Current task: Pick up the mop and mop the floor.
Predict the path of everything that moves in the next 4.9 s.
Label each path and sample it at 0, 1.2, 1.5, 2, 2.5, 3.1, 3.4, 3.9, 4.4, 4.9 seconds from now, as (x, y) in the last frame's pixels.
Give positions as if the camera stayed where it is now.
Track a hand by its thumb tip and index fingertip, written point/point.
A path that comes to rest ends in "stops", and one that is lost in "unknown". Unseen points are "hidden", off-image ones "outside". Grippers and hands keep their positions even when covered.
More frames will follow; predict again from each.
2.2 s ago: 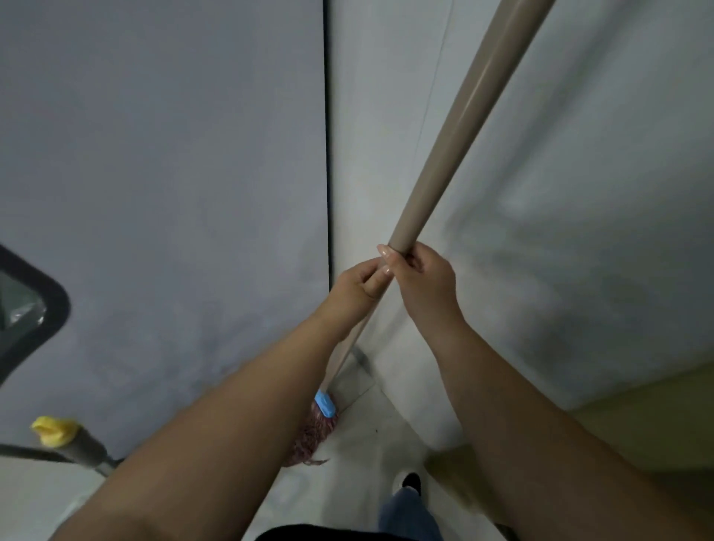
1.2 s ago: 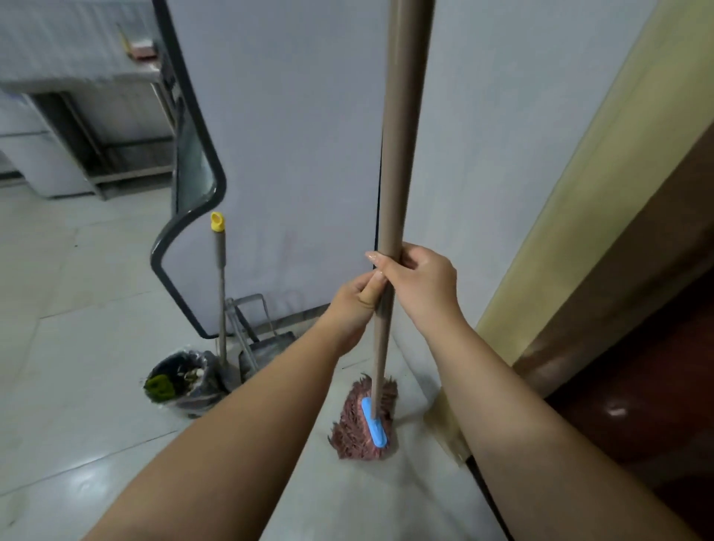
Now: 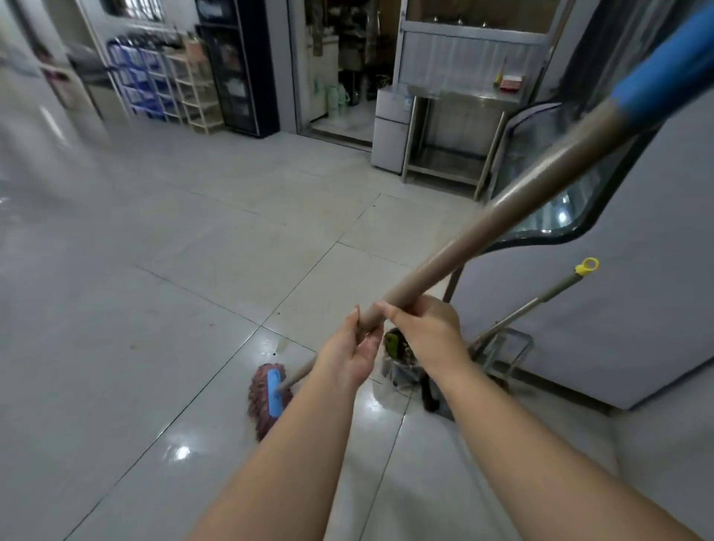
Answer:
string mop with tan and blue handle: (363, 323) outside outside outside outside (288, 291) (311, 216) (355, 225) (336, 251) (277, 275)
left hand: (363, 306)/(372, 312) outside outside outside outside (272, 366)/(285, 392) (292, 259)/(298, 281) (345, 246)/(348, 256) (323, 261)/(325, 273) (243, 291)/(235, 313)
right hand: (372, 302)/(376, 310) outside outside outside outside (277, 311)/(275, 327) (305, 234)/(300, 241) (347, 238)/(342, 241) (332, 269)/(323, 276) (272, 300)/(261, 303)

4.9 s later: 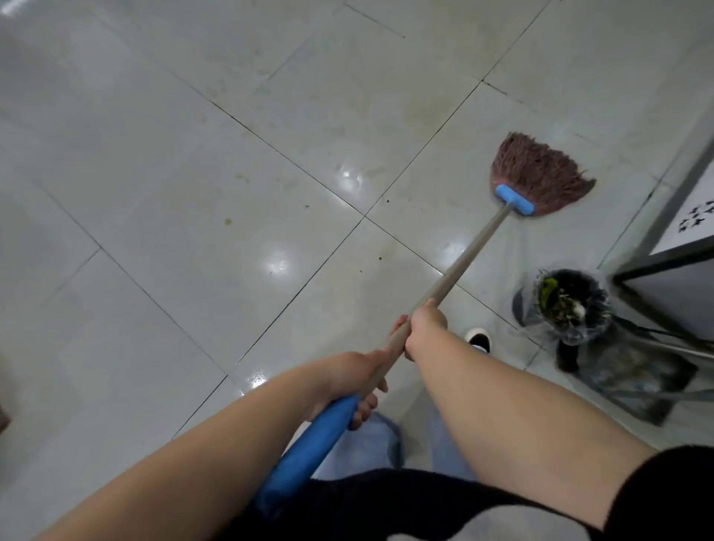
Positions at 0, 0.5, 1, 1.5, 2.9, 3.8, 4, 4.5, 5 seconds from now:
string mop with tan and blue handle: (448, 281) (528, 200) (693, 52) outside outside outside outside outside outside
left hand: (397, 343)/(385, 390) (498, 230)/(472, 272) (683, 60)/(677, 83) outside outside outside outside outside outside
right hand: (424, 297)/(409, 312) (495, 217)/(481, 227) (648, 82)/(629, 88) outside outside outside outside outside outside

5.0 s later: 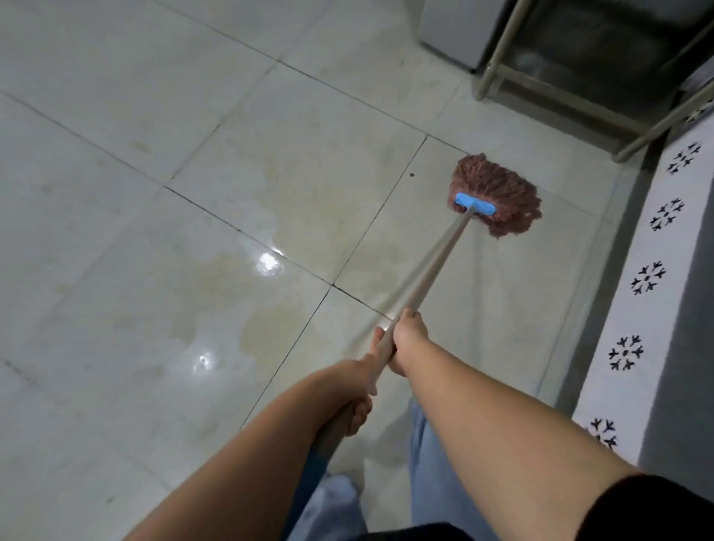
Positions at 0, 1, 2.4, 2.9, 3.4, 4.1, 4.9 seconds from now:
string mop with tan and blue handle: (422, 289) (455, 217) outside (568, 16) (579, 96) outside outside
left hand: (391, 331)/(378, 399) (459, 255)/(469, 311) outside (619, 17)/(659, 30) (648, 109)/(695, 132) outside outside
right hand: (401, 309)/(391, 310) (441, 255)/(429, 257) (515, 14)/(511, 27) (547, 66)/(537, 80) (557, 141)/(544, 155) (484, 13)/(480, 32) outside

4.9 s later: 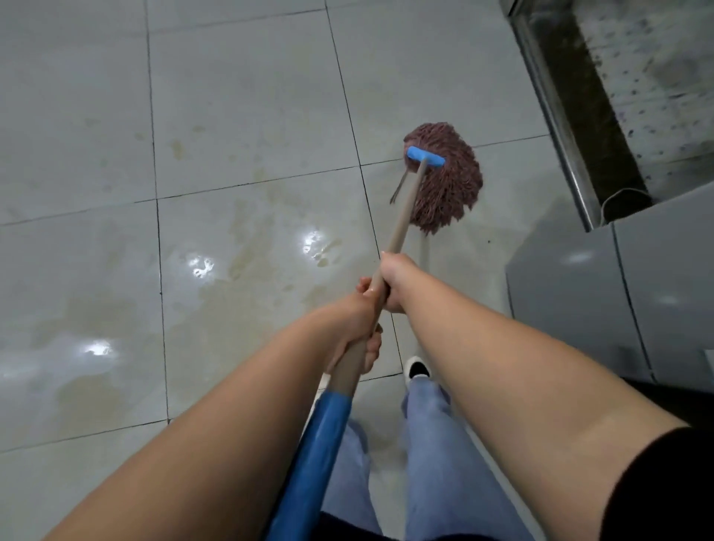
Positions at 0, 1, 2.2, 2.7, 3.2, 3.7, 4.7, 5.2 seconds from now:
string mop with tan and blue handle: (397, 238) (395, 399) (319, 528) (309, 363) outside (342, 469) outside outside
left hand: (384, 278)/(382, 330) (377, 522)/outside outside (328, 431)/(358, 475) outside outside (278, 37)/(297, 49) outside
right hand: (379, 254)/(374, 263) (379, 386)/(381, 413) (328, 511)/outside (315, 376)/(320, 396) outside (344, 463)/(345, 509) (281, 23)/(273, 45) outside

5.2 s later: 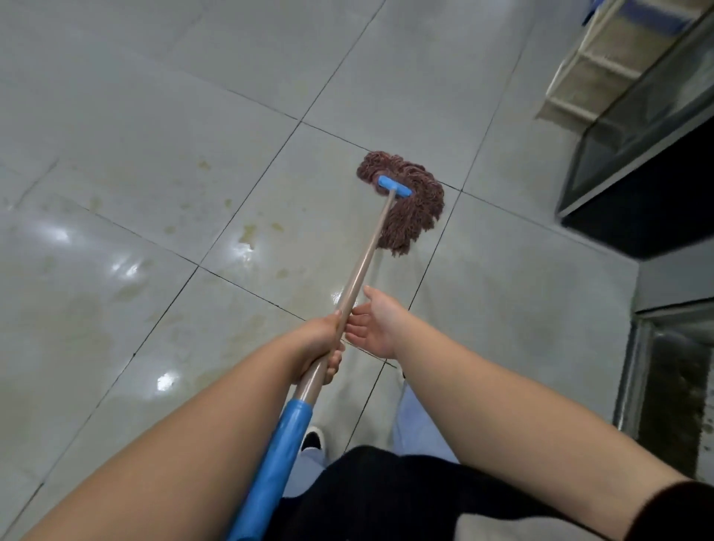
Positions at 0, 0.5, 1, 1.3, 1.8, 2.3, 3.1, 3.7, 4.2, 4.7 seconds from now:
string mop with tan and blue handle: (358, 274) (412, 279) outside outside (327, 537) (261, 270) (86, 71) outside (143, 10) (365, 65)
left hand: (344, 309)/(343, 348) (417, 356)/(432, 402) outside outside outside (282, 298)/(323, 316) (104, 82)/(127, 70) outside (185, 11)/outside (452, 61)/(485, 52)
right hand: (358, 287)/(341, 312) (386, 300)/(391, 315) outside outside (329, 540)/outside (276, 293)/(282, 307) (114, 107)/(113, 109) (95, 33)/(108, 46) (171, 57)/(180, 63) (398, 110)/(411, 97)

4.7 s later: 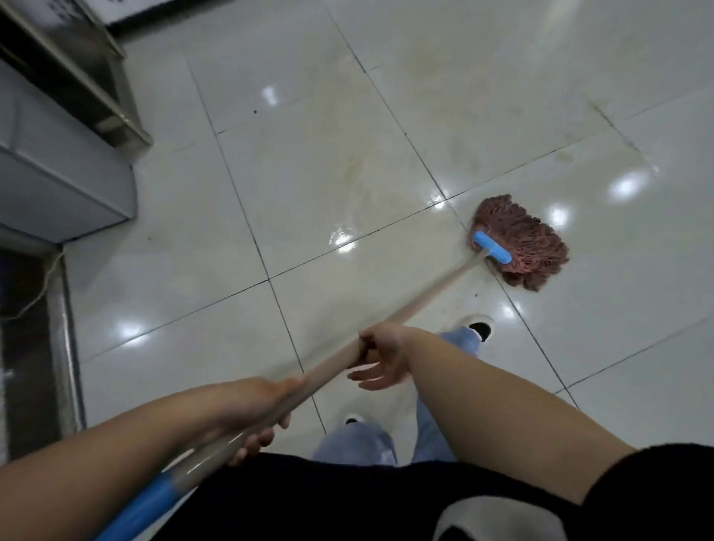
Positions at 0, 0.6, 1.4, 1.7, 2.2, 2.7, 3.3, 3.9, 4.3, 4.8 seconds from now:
string mop with tan and blue handle: (408, 310) (364, 332) (651, 109) outside outside outside outside outside outside outside
left hand: (309, 377)/(282, 423) (315, 383)/(289, 438) (633, 127)/(642, 144) (694, 88)/(706, 95) outside outside outside outside outside outside
right hand: (358, 337)/(354, 354) (349, 342)/(337, 349) (610, 134)/(591, 137) (669, 95)/(673, 83) outside outside outside outside outside outside

